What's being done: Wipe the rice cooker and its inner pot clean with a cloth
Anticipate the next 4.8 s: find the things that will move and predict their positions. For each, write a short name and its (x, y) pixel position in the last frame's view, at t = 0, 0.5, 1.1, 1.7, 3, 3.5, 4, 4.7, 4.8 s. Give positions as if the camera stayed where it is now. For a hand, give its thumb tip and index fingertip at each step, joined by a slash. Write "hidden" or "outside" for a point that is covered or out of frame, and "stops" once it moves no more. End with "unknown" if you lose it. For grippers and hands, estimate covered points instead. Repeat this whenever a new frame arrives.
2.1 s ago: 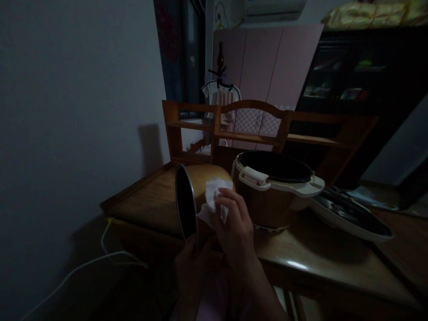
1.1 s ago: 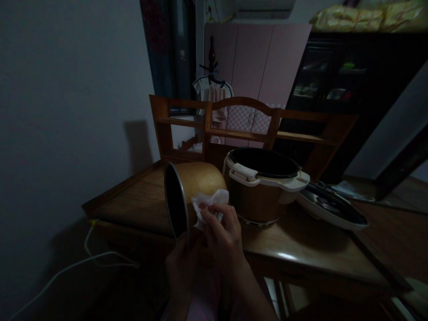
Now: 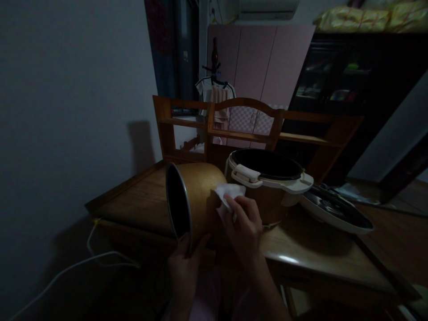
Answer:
gold inner pot: (197, 202) (196, 201) (198, 201) (198, 199) (195, 189) (198, 196) (202, 202) (196, 196) (196, 196)
white cloth: (228, 198) (206, 197) (225, 202) (220, 238) (224, 228) (227, 228) (228, 234) (225, 230) (226, 230)
left hand: (207, 240)/(202, 235) (201, 244)/(197, 238) (206, 236)/(201, 233) (198, 235)/(190, 228) (199, 221)/(196, 214) (201, 229)/(199, 223) (203, 239)/(201, 235) (191, 236)/(188, 234) (191, 237)/(187, 235)
right hand: (231, 210)/(225, 197) (202, 217)/(196, 199) (225, 215)/(222, 200) (222, 225)/(216, 225) (229, 224)/(224, 220) stops

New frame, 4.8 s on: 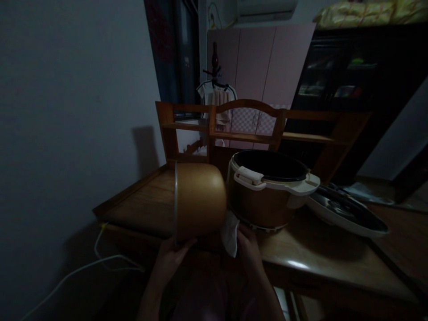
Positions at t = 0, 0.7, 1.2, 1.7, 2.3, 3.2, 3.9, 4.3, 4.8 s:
left hand: (195, 242)/(191, 239) (202, 234)/(196, 225) (207, 238)/(198, 230) (204, 240)/(199, 234) (204, 238)/(196, 228) stops

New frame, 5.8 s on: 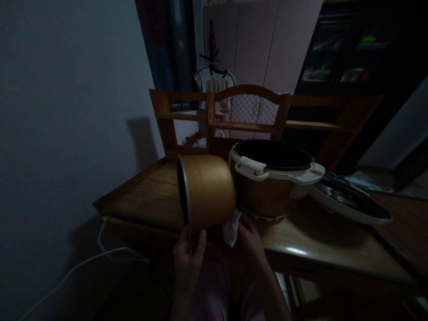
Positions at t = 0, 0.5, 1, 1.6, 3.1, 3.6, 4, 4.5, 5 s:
white cloth: (231, 227) (231, 228) (231, 228) (232, 228) hidden hidden hidden (230, 176) (208, 179)

